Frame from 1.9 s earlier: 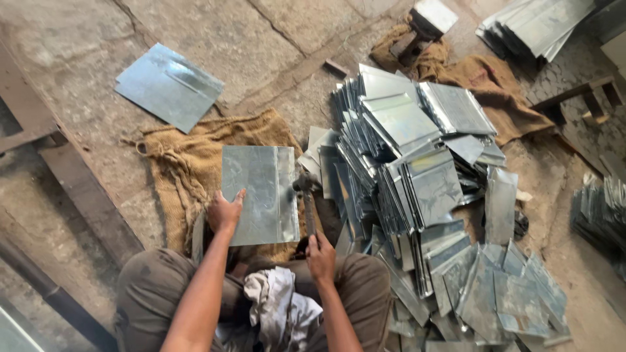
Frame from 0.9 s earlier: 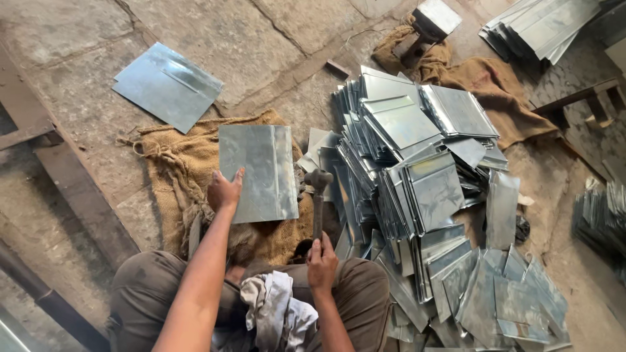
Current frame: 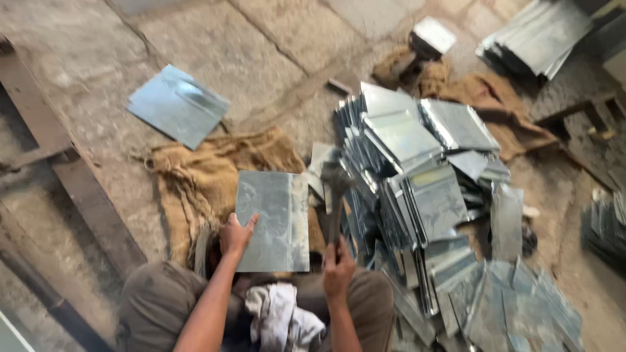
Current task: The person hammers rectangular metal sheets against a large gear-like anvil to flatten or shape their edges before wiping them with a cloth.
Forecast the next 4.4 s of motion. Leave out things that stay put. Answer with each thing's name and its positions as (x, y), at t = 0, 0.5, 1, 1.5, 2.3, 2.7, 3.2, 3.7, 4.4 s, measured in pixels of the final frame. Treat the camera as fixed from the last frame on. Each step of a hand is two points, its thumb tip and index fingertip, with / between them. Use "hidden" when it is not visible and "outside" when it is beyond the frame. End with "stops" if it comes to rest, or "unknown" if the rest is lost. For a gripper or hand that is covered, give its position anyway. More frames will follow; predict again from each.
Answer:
rectangular metal sheet with folded edge: (273, 221) (275, 234) (273, 231) (273, 234) (276, 241) (274, 242) (272, 239) (273, 239) (272, 227)
hammer: (335, 203) (320, 219) (328, 222) (338, 224) (324, 206) (323, 206) (315, 204) (317, 206) (313, 215)
left hand: (258, 215)/(237, 219) (263, 227)/(243, 232) (261, 224)/(242, 229) (259, 226)/(241, 231) (260, 229)/(241, 230) (258, 230)/(239, 230) (257, 231)/(239, 233) (257, 229)/(239, 232) (259, 216)/(239, 217)
right hand: (331, 244)/(329, 236) (310, 252)/(312, 241) (311, 252)/(309, 257) (316, 254)/(314, 250) (318, 246)/(315, 254) (321, 247)/(316, 260) (315, 242)/(311, 244) (318, 239)/(315, 235) (314, 245)/(313, 239)

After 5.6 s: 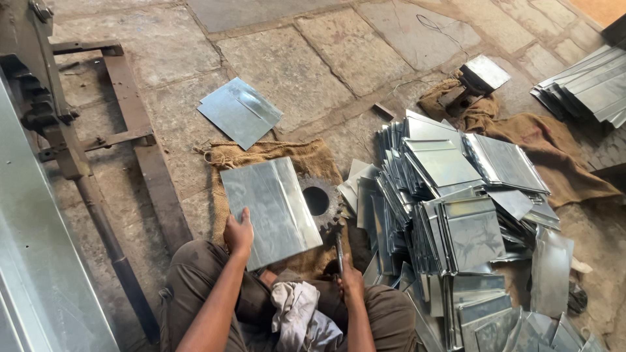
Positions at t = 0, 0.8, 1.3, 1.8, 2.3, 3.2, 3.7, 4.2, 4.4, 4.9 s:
rectangular metal sheet with folded edge: (271, 211) (226, 114) stops
white cloth rag: (302, 316) (303, 311) (305, 351) (322, 331) (280, 308) (295, 319) (305, 296) (314, 293) (288, 281) (283, 289)
left hand: (245, 209)/(239, 221) (290, 286)/(283, 275) (295, 303)/(298, 291) (329, 269)/(328, 255) (292, 243)/(295, 232) (286, 252)/(321, 248) (246, 259)/(291, 228) (295, 282)/(303, 266) (310, 269)/(305, 260) (291, 280)/(295, 264)
right hand: (348, 255)/(338, 273) (344, 252)/(330, 264) (352, 247)/(350, 241) (348, 268)/(321, 272) (385, 294)/(338, 242) (313, 261)/(322, 248) (302, 268)/(308, 251) (334, 257)/(317, 252) (318, 264)/(299, 259) (299, 264)/(282, 263)

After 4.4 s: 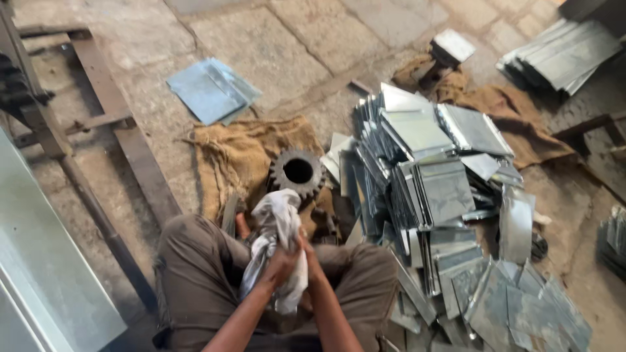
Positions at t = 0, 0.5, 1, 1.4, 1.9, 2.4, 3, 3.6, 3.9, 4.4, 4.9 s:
white cloth rag: (277, 248) (272, 254) (277, 258) (249, 246) (277, 265) (295, 281) (295, 274) stops
rectangular metal sheet with folded edge: (446, 191) (446, 191) (446, 191) (446, 191) (446, 191) (446, 191) (425, 199) (377, 216) (389, 208) (360, 210) (362, 212)
left hand: (299, 243)/(294, 237) (282, 254)/(284, 241) (280, 262)/(278, 251) (288, 293)/(285, 283) (289, 293)/(290, 287) (279, 285)/(273, 274) (269, 230)/(258, 212) (276, 245)/(263, 230) (282, 244)/(275, 227) (292, 238)/(287, 225) (286, 238)/(282, 226)
right hand: (306, 237)/(288, 236) (288, 237)/(272, 240) (302, 231)/(286, 226) (268, 269)/(257, 255) (291, 257)/(290, 255) (397, 223)/(410, 216) (385, 213)/(401, 200) (399, 222)/(416, 217) (415, 209)/(417, 212) (371, 207)/(383, 199) (378, 205)/(386, 206)

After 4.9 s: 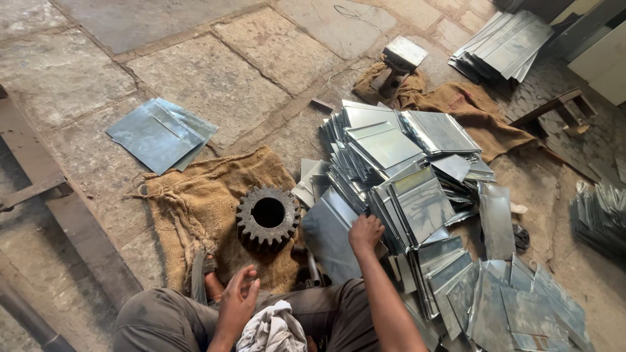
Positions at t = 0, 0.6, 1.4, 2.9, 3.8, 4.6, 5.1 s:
hammer: (312, 266) (312, 266) (307, 254) (451, 210) (366, 233) (315, 222) (467, 205)
rectangular metal sheet with folded edge: (337, 233) (298, 204) (255, 254) (252, 246) stops
left hand: (257, 280)/(251, 265) (259, 259)/(251, 243) (241, 259)/(219, 261) (242, 251)/(223, 256) (242, 256)/(222, 259) (242, 255)/(222, 261) (242, 249)/(221, 253)
right hand: (354, 221)/(362, 221) (347, 207)/(341, 209) (312, 266)/(316, 266) (402, 234)/(398, 216) (350, 242)/(347, 230) (317, 244)/(319, 242) (455, 213)/(437, 199)

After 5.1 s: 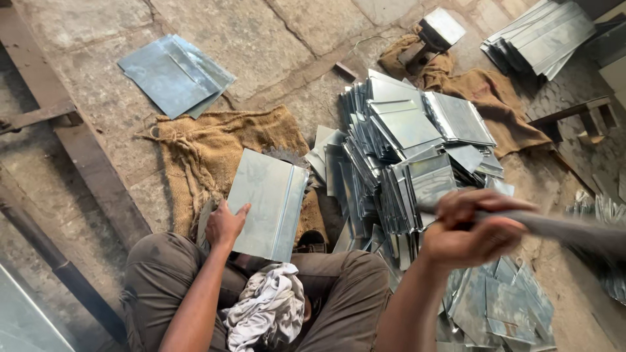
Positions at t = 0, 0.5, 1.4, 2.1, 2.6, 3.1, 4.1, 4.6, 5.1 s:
hammer: (548, 226) (363, 184) (538, 227) (424, 185) (319, 205) (550, 271) (308, 202) (534, 263) (408, 185)
rectangular metal sheet with folded edge: (266, 205) (262, 200) (269, 188) (269, 184) (271, 175) (273, 169) (269, 163) (270, 159) (268, 152)
left hand: (249, 206)/(226, 205) (247, 204)/(225, 203) (254, 194)/(234, 197) (255, 185)/(236, 192) (259, 176)/(236, 177) (259, 170)/(240, 176) (256, 164)/(239, 173) (256, 158)/(237, 165) (255, 156)/(240, 166)
right hand: (510, 224)/(489, 205) (348, 216)/(342, 222) (462, 225)/(447, 208) (390, 225)/(377, 222) (324, 222)/(317, 229) (489, 251)/(477, 221) (321, 223)/(325, 219) (468, 244)/(456, 219) (374, 225)/(372, 234)

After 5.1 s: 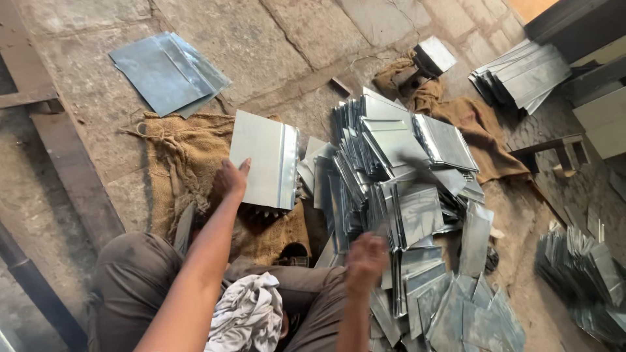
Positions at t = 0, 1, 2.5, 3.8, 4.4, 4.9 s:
hammer: (401, 200) (515, 295) (494, 249) (388, 234) (380, 249) (403, 240)
right hand: (366, 238)/(364, 246) (449, 265)/(439, 253) (443, 252)/(428, 238) (352, 245)/(339, 244) (344, 242)/(335, 245) (360, 247)/(351, 241)

